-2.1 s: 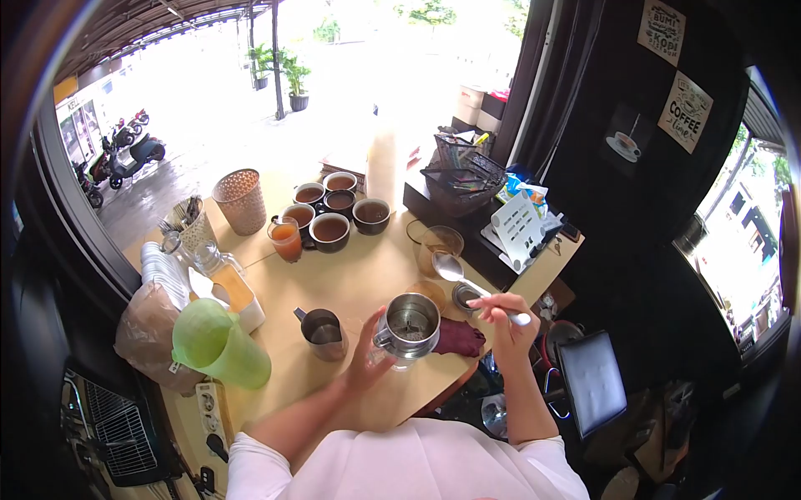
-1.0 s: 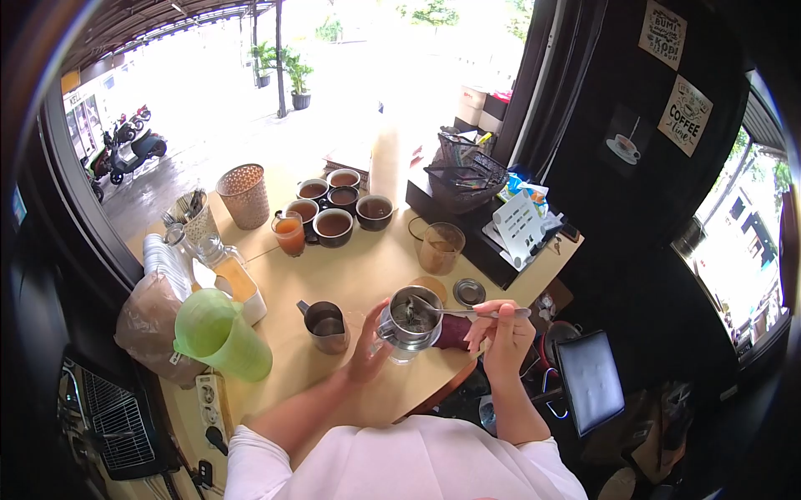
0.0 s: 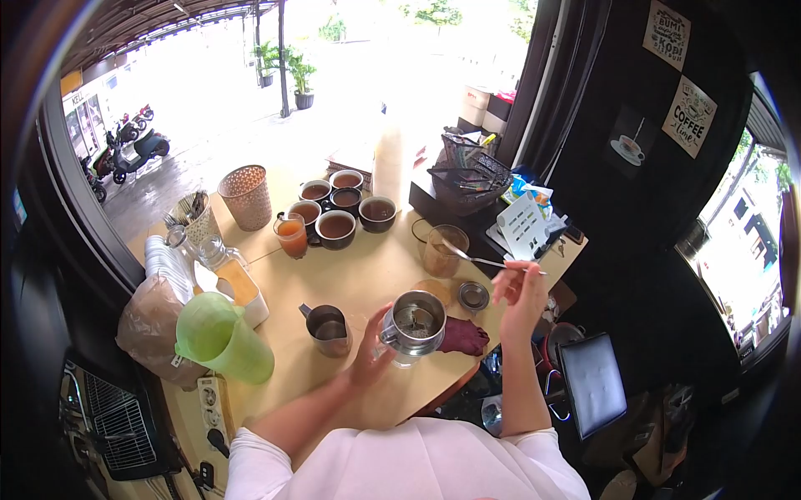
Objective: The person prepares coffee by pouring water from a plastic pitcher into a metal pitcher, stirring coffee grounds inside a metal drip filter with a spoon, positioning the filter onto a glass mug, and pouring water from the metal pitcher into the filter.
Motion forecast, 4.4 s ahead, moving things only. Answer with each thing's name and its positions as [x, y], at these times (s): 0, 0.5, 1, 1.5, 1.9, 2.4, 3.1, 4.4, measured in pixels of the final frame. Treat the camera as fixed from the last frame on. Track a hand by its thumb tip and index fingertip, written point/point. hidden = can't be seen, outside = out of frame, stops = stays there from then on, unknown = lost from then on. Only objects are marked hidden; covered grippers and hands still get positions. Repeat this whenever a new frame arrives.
metal spoon: [484, 261] [460, 248] [462, 247] [473, 255] [482, 310] [459, 344] [487, 253] [464, 250]
right hand: [538, 267]/[508, 266] [476, 237]/[469, 245] [478, 238]/[472, 245] [481, 262]/[479, 262] [515, 332]/[501, 325] [480, 360]/[471, 358] [508, 254]/[497, 256] [476, 237]/[471, 245]

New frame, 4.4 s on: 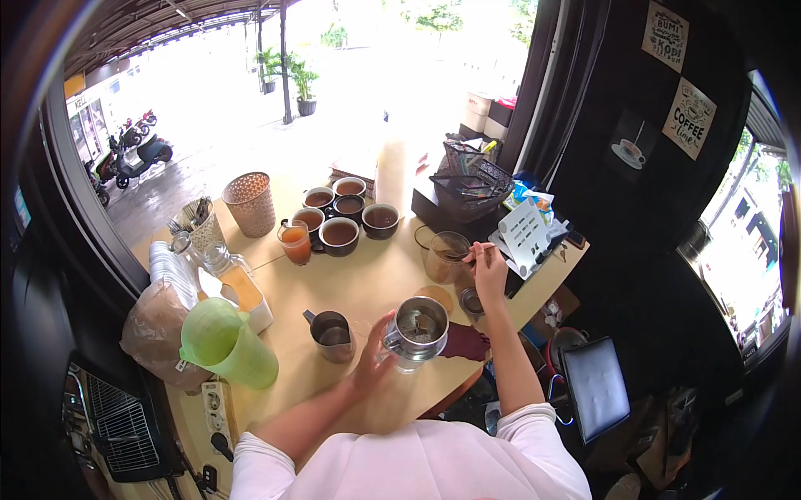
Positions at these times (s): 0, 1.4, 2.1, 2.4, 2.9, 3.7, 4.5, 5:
metal spoon: [466, 256] [471, 339] [474, 324] [483, 312] [468, 254] [462, 257] [470, 253] [481, 274]
right hand: [478, 243]/[473, 251] [519, 332]/[494, 337] [524, 315]/[495, 319] [538, 310]/[508, 310] [491, 246]/[478, 253] [480, 246]/[473, 252] [491, 247]/[483, 251] [501, 281]/[491, 279]

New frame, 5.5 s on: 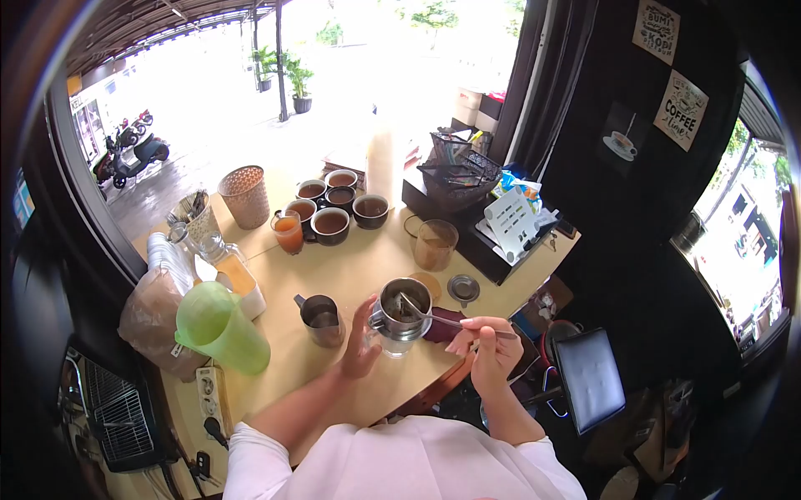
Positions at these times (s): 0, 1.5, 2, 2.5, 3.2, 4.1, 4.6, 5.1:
metal spoon: [451, 322] [452, 317] [460, 315] [444, 304] [428, 288] stops
small metal pitcher: [322, 320] [322, 322] [337, 289] [360, 261] [366, 257] stops
left hand: [382, 344]/[372, 298] [309, 293]/[303, 303] [322, 253]/[312, 267] [345, 218]/[332, 234] [351, 217]/[337, 232] [358, 224]/[337, 241] stops
right hand: [486, 329]/[468, 322] [490, 316]/[472, 313] [487, 315]/[483, 318] [449, 306]/[451, 305] [430, 297]/[435, 286] [445, 283]/[441, 282] [436, 287]/[437, 285] [437, 288]/[436, 290]

